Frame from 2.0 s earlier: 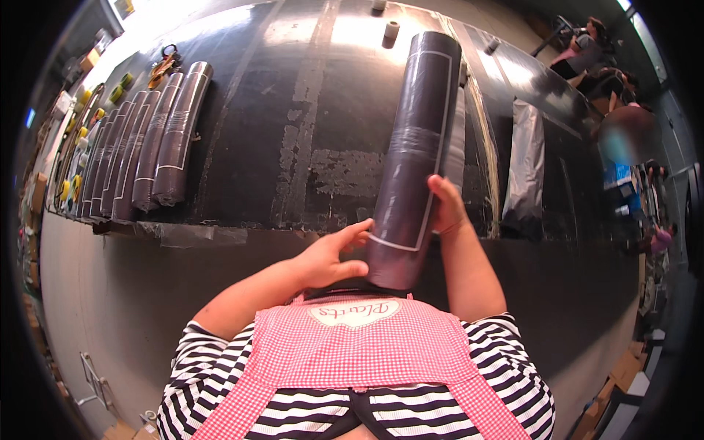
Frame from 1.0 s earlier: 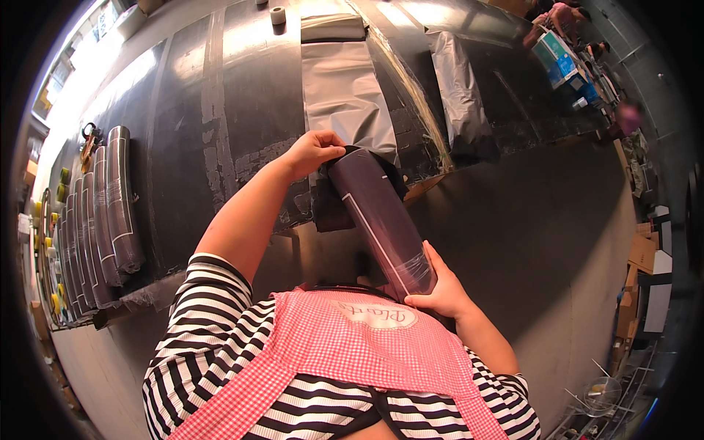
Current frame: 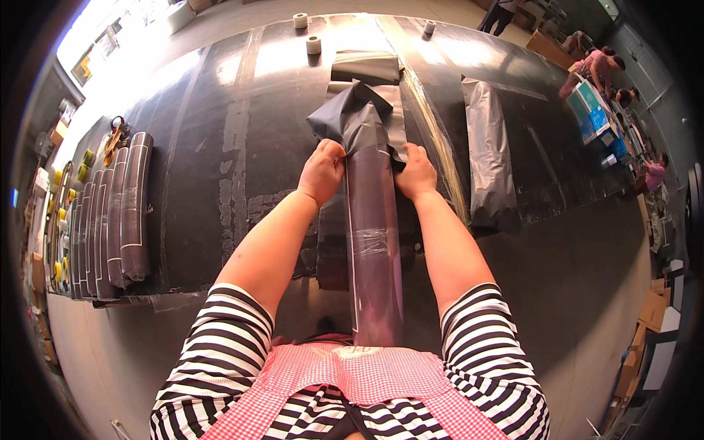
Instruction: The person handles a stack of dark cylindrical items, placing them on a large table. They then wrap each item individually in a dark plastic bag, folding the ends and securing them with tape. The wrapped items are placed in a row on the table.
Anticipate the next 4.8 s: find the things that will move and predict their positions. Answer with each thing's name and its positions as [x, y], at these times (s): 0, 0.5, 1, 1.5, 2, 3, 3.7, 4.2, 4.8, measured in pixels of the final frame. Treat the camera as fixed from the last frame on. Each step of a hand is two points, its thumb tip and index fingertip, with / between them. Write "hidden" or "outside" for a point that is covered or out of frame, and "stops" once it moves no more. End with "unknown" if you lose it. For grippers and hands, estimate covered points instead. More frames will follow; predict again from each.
gray plastic mailing bag: [357, 121] [379, 199] [354, 195] [351, 199] [328, 186] [265, 184] [269, 208] [283, 217] [282, 203]
left hand: [341, 161]/[342, 156] [350, 334]/[352, 330] [335, 336]/[332, 334] [328, 329]/[327, 324] [267, 326]/[266, 315] [264, 288]/[244, 273] [266, 311]/[258, 306] [299, 320]/[296, 314] [240, 350]/[239, 349]
right hand: [402, 163]/[403, 153] [405, 337]/[397, 330] [362, 311]/[356, 317] [344, 339]/[338, 326] [331, 268]/[319, 258] [309, 302]/[307, 300] [328, 303]/[332, 302] [336, 315]/[338, 318] [349, 311]/[344, 308]

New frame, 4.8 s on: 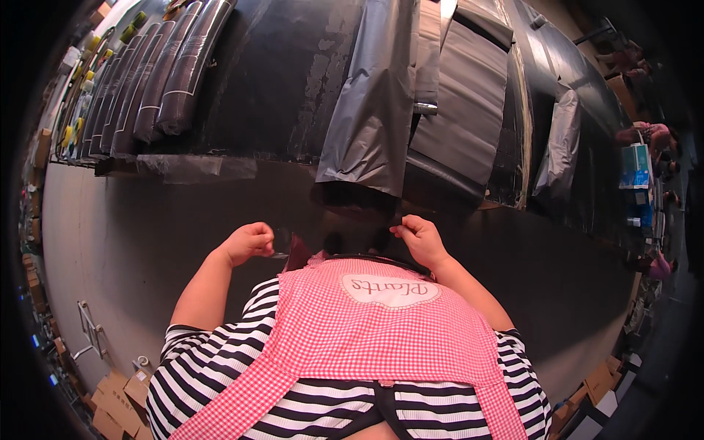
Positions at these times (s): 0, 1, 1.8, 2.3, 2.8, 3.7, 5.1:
dark purple rolled mat in clear film: [191, 64] [191, 64] [191, 64] [191, 64] [191, 64] [191, 64] [203, 53]
gray plastic mailing bag: [372, 99] [366, 73] [375, 88] [381, 59] [372, 72] [452, 79] [536, 136]
left hand: [264, 239]/[263, 238] [318, 138]/[320, 132] [320, 145]/[326, 140] [336, 79]/[339, 76] [339, 63]/[334, 79] [387, 94]/[391, 67] [211, 93]/[179, 70]
right hand: [399, 227]/[395, 222] [392, 135]/[384, 127] [411, 145]/[410, 141] [412, 102]/[412, 100] [406, 91]/[407, 95] [493, 98]/[451, 88] [355, 160]/[365, 125]

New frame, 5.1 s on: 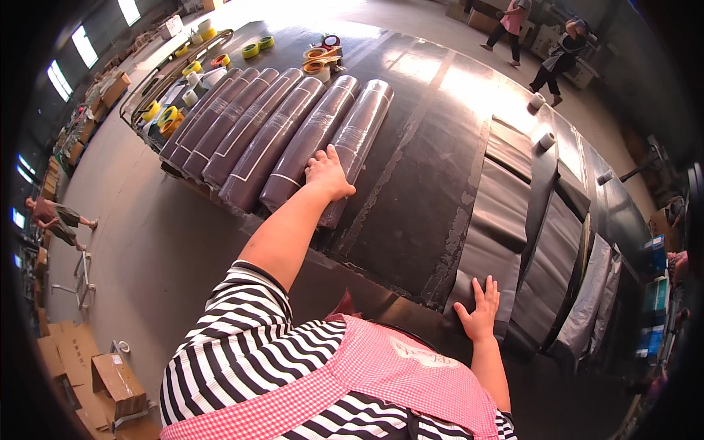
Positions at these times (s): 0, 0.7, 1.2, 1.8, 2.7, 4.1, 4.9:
dark purple rolled mat in clear film: [354, 145] [506, 286] [540, 314] [547, 359] [538, 345] [485, 354] [453, 286]
gray plastic mailing bag: [493, 225] [493, 225] [499, 249] [503, 232] [508, 249] [507, 241] [477, 173]
left hand: [354, 194]/[326, 148] [467, 307]/[475, 281] [447, 311]/[458, 295] [523, 288]/[513, 266] [447, 287]/[465, 269] [472, 282]/[482, 278] [460, 194]/[468, 191]
right hand: [458, 307]/[476, 281] [513, 303]/[499, 288] [544, 339]/[521, 308] [541, 391]/[521, 363] [533, 382]/[520, 365] [459, 418]/[494, 386] [497, 260]/[509, 250]

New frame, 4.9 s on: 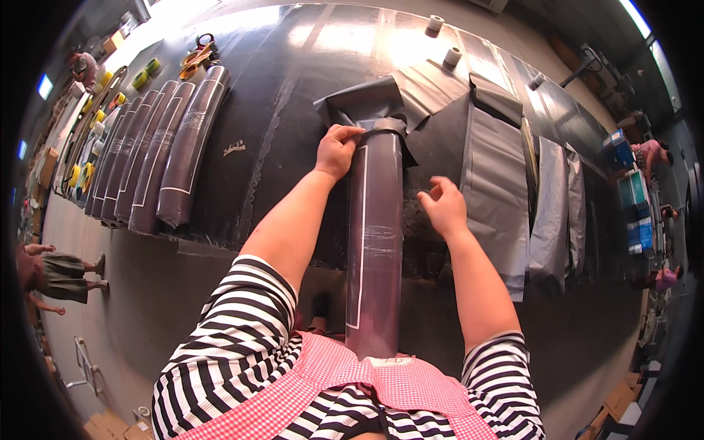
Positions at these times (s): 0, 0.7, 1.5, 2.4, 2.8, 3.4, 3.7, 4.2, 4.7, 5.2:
gray plastic mailing bag: [368, 110] [384, 232] [401, 173] [384, 238] [385, 228] [383, 208] [385, 202] [394, 185] [389, 196] [394, 196]
left hand: [354, 139]/[362, 132] [351, 346]/[344, 337] [358, 297]/[360, 292] [378, 348]/[380, 342] [366, 334]/[368, 334] [333, 265]/[337, 258] [337, 262]/[338, 258] [343, 247]/[349, 262] [352, 198]/[352, 212] [360, 209]/[356, 190]
right hand: [420, 196]/[433, 182] [403, 311]/[395, 302] [373, 278]/[366, 271] [394, 340]/[399, 342] [402, 338]/[399, 339] [412, 283]/[407, 279] [413, 269]/[408, 265] [419, 263]/[413, 260] [425, 214]/[428, 229] [424, 219]/[431, 211]

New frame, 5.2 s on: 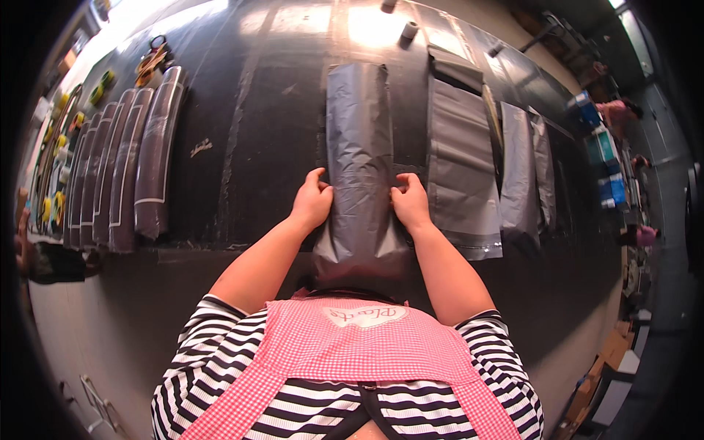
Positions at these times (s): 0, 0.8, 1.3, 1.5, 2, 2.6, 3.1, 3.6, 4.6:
gray plastic mailing bag: [360, 170] [518, 167] [496, 168] [498, 168] [497, 168] [491, 150] stops
stack of flat gray plastic bags: [462, 159] [448, 153] [445, 153] [446, 154] [435, 148] [296, 158] [332, 141] [297, 107] [269, 128]
left hand: [329, 188]/[322, 170] [435, 160]/[421, 165] [440, 162]/[419, 153] [435, 162]/[414, 144] [414, 146]/[397, 137] [259, 157]/[265, 158] [299, 176]/[285, 167] [273, 116]/[256, 110] [254, 182]/[234, 154]
right hand: [392, 188]/[398, 179] [523, 183]/[512, 178] [489, 187]/[501, 173] [495, 191]/[503, 175] [493, 191]/[502, 175] [504, 180]/[526, 162] [352, 131]/[363, 126] [304, 91]/[324, 64] [291, 199]/[298, 164]

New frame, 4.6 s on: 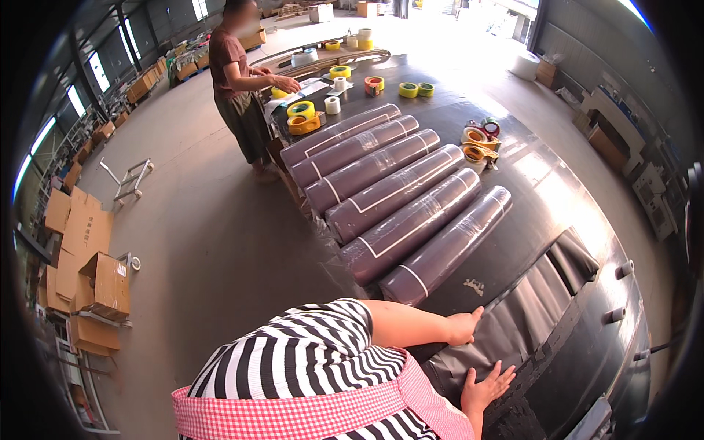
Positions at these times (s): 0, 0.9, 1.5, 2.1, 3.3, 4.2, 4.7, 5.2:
dark purple rolled mat in clear film: [453, 245] [459, 246] [455, 258] [480, 298] [459, 428] [463, 374] [456, 362] hidden
gray plastic mailing bag: hidden hidden hidden [516, 331] [498, 334] [542, 294] [537, 304] [512, 349]
left hand: [470, 341]/[479, 306] [427, 308]/[431, 262] [415, 315]/[422, 264] [398, 350]/[431, 300] [448, 357]/[452, 359] [517, 303]/[519, 303] [503, 310]/[503, 309] [423, 381]/[426, 378]
right hand: [473, 375]/[502, 362] [478, 358]/[499, 346] [474, 358]/[496, 346] [483, 328]/[476, 309] outside [436, 394]/[472, 394] [505, 362]/[506, 358] [413, 405]/[408, 406]

